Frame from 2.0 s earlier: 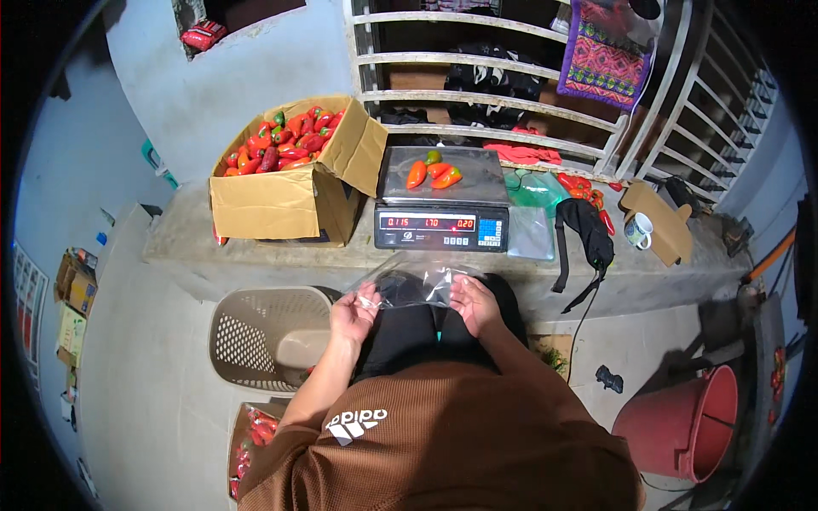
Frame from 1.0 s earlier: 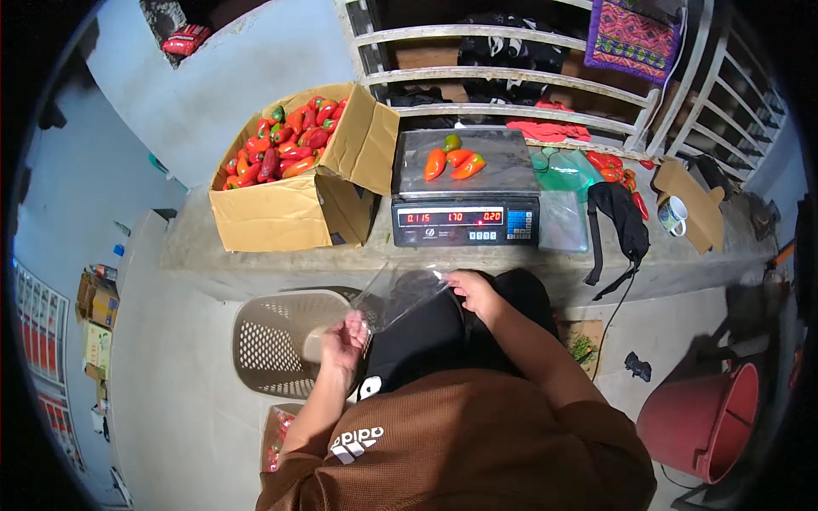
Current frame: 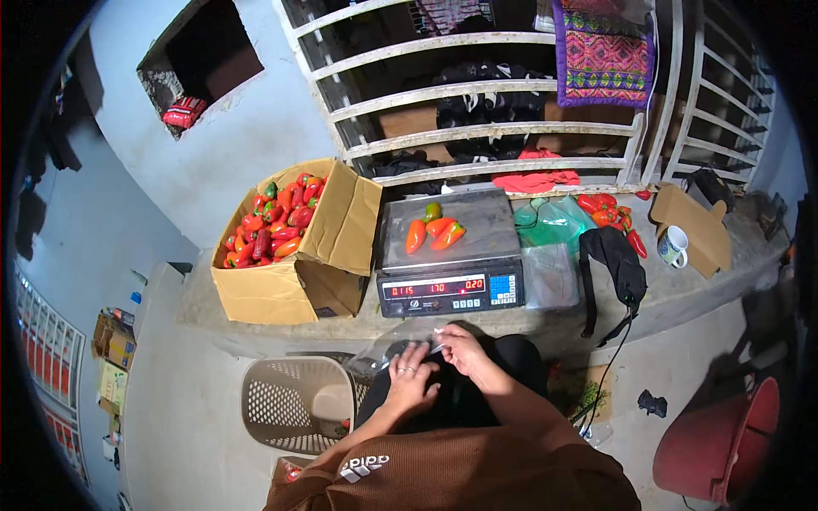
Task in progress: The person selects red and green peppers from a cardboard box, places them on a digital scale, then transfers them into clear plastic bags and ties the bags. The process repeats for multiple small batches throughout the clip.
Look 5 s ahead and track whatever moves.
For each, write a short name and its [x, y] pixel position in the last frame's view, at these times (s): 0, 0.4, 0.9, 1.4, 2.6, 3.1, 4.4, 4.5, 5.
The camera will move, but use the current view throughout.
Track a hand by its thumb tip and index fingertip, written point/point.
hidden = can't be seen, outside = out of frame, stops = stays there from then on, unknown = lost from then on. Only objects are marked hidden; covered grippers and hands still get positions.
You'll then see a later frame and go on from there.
clear plastic bag: [394, 344] [391, 354] [394, 368] [422, 391] [423, 368] [429, 359] [423, 360] [427, 359] [433, 359]
left hand: [433, 386]/[431, 368] [428, 368]/[423, 363] [443, 376]/[441, 367] [430, 360]/[429, 345] [426, 356]/[423, 343] [422, 358]/[419, 348] [407, 340]/[403, 336] [415, 343]/[410, 337] [411, 358]/[413, 350]
right hand: [438, 337]/[436, 333] [440, 338]/[441, 337] [449, 346]/[449, 339] [444, 362]/[440, 358] [445, 342]/[445, 351] [445, 342]/[443, 345] [435, 359]/[439, 337] [439, 358]/[448, 332] [444, 350]/[443, 323]

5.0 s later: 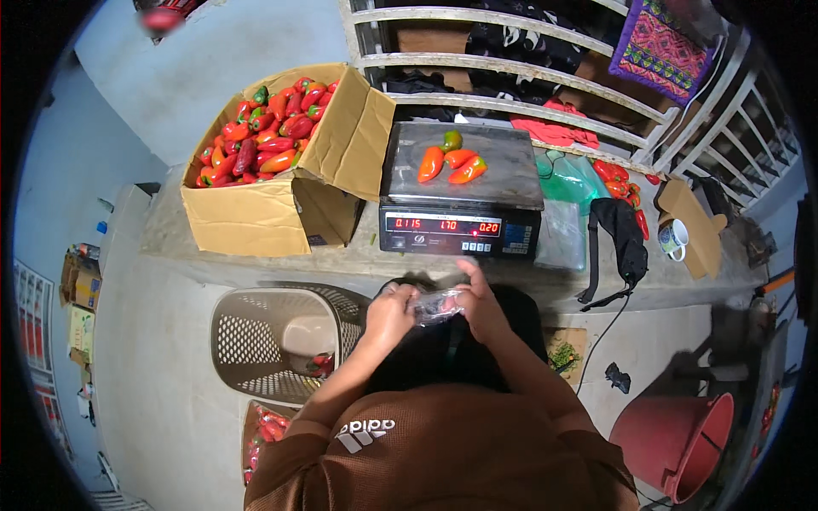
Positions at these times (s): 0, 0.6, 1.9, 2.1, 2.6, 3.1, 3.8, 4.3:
clear plastic bag: [436, 305] [445, 305] [455, 278] [451, 267] [450, 270] [447, 274] [428, 264] [430, 268]
orange-red pepper with green shoulder: [468, 170] [468, 170] [463, 186] [430, 280] [447, 271] [445, 273] [439, 268] [434, 265]
long orange pepper: [431, 164] [431, 164] [431, 164] [431, 164] [431, 164] [423, 198] [421, 268] [424, 275]
left hand: [411, 301]/[414, 292] [425, 313]/[437, 303] [428, 289]/[435, 274] [425, 288]/[430, 268] [425, 281]/[428, 264] [426, 284]/[426, 262] [404, 276]/[412, 250] [403, 274]/[408, 248]
right hand: [451, 297]/[451, 266] [469, 296]/[464, 265] [467, 202]/[467, 186] [438, 284]/[432, 268] [441, 217]/[438, 212] [429, 217]/[425, 193] [431, 267]/[430, 257] [454, 161]/[448, 154]

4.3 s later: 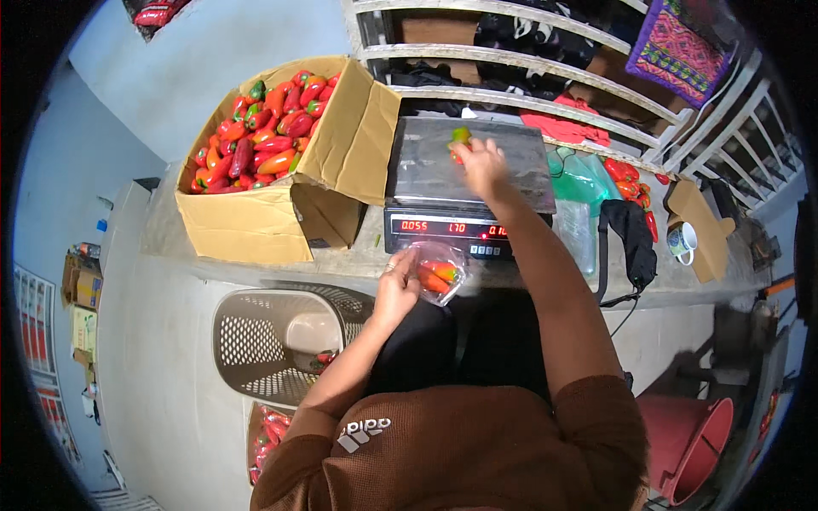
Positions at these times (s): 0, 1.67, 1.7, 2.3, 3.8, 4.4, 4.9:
clear plastic bag: [437, 273] [426, 270] [427, 271] [423, 264] [395, 412] [469, 360] [442, 302]
small green pepper: [460, 135] [429, 277] [430, 278] [419, 287] [428, 448] [491, 392] [467, 355]
left hand: [410, 280]/[415, 252] [405, 284]/[408, 252] [406, 285]/[409, 253] [395, 264]/[399, 239] [337, 357]/[372, 344] [437, 283]/[448, 276] [386, 307]/[414, 290]
right hand: [463, 161]/[457, 153] [433, 279]/[434, 258] [431, 286]/[432, 264] [448, 280]/[449, 264] [452, 387]/[457, 327] [467, 307]/[465, 282] [434, 254]/[453, 255]

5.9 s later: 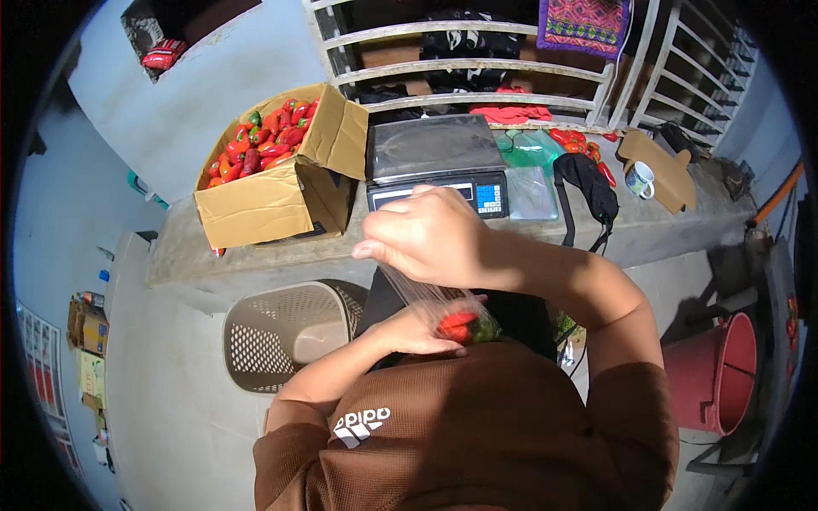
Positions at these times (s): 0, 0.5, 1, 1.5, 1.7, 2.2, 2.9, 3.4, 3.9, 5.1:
clear plastic bag: [441, 309] [407, 259] [411, 284] [429, 266] [439, 251] [422, 293] [436, 302] [448, 280] [451, 268] [421, 291]
small green pepper: [484, 330] [465, 267] [458, 290] [463, 284] hidden hidden hidden [474, 311] [476, 296] hidden
left hand: [463, 353]/[479, 307] [439, 254]/[456, 259] [451, 309]/[456, 273] [439, 258]/[449, 261] [449, 238]/[458, 241] [500, 216]/[504, 218] [435, 306]/[436, 272] [440, 327]/[440, 280] [438, 310]/[428, 265] [449, 344]/[454, 330]
right hand: [364, 258]/[387, 245] [392, 176]/[391, 127] [399, 247]/[406, 256] [448, 272]/[435, 221] [421, 293]/[416, 260] [414, 293]/[405, 276] [435, 269]/[422, 267] [441, 248]/[430, 262] [456, 227]/[443, 243] [412, 298]/[405, 302]

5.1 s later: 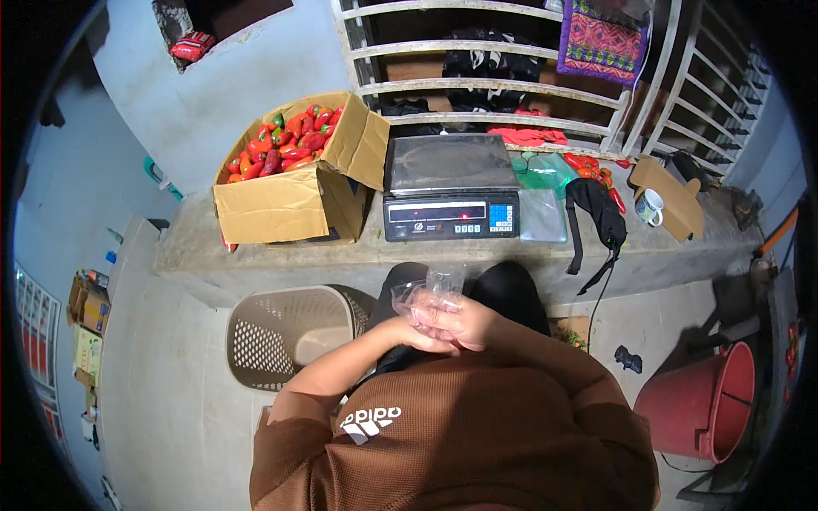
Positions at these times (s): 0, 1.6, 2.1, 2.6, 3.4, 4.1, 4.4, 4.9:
clear plastic bag: [429, 301] [422, 254] [432, 281] [429, 277] [430, 285] [439, 304] [434, 289] [431, 306]
small green pepper: hidden [445, 245] [433, 311] [443, 257] [436, 266] [447, 336] [430, 319] hidden
left hand: [452, 356]/[457, 343] [417, 234]/[422, 248] [425, 245]/[422, 255] [424, 258]/[433, 272] [431, 273]/[440, 281] [436, 266]/[437, 273] [437, 269]/[441, 264] [458, 297]/[469, 298]
right hand: [421, 307]/[413, 310] [467, 286]/[455, 256] [465, 267]/[440, 276] [458, 294]/[438, 274] [460, 307]/[436, 291] [463, 296]/[436, 305] [455, 310]/[462, 274] [455, 292]/[439, 289]

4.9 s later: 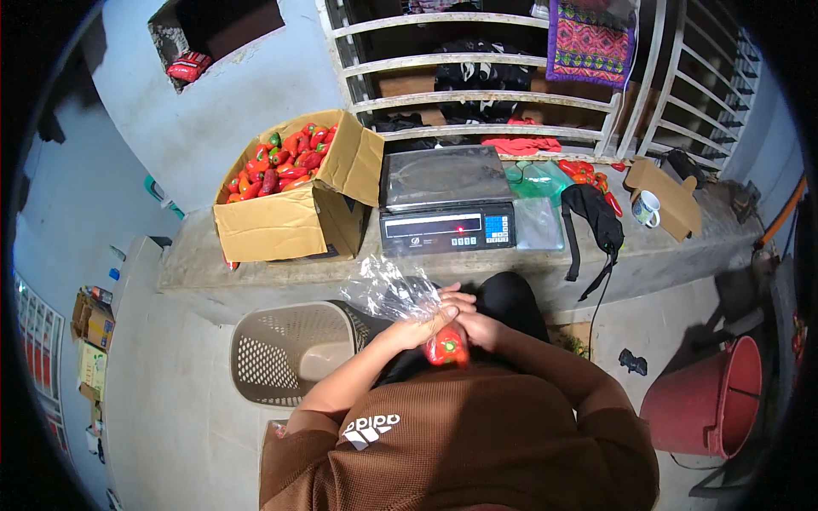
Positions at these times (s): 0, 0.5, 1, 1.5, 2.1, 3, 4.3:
clear plastic bag: [428, 319] [428, 327] [406, 353] [403, 351] [438, 317] [490, 262] [504, 291]
small green pepper: hidden hidden hidden hidden hidden [470, 272] [496, 319]
left hand: [454, 309]/[466, 309] [452, 331]/[435, 352] [432, 348]/[432, 356] [434, 332]/[424, 343] [483, 347]/[492, 338] [492, 312]/[489, 301] [482, 275]/[485, 275]
right hand: [453, 305]/[437, 302] [474, 243]/[468, 246] [439, 343]/[400, 332] [469, 308]/[470, 305] [474, 212]/[487, 206] [479, 204]/[492, 199] [486, 313]/[477, 315]

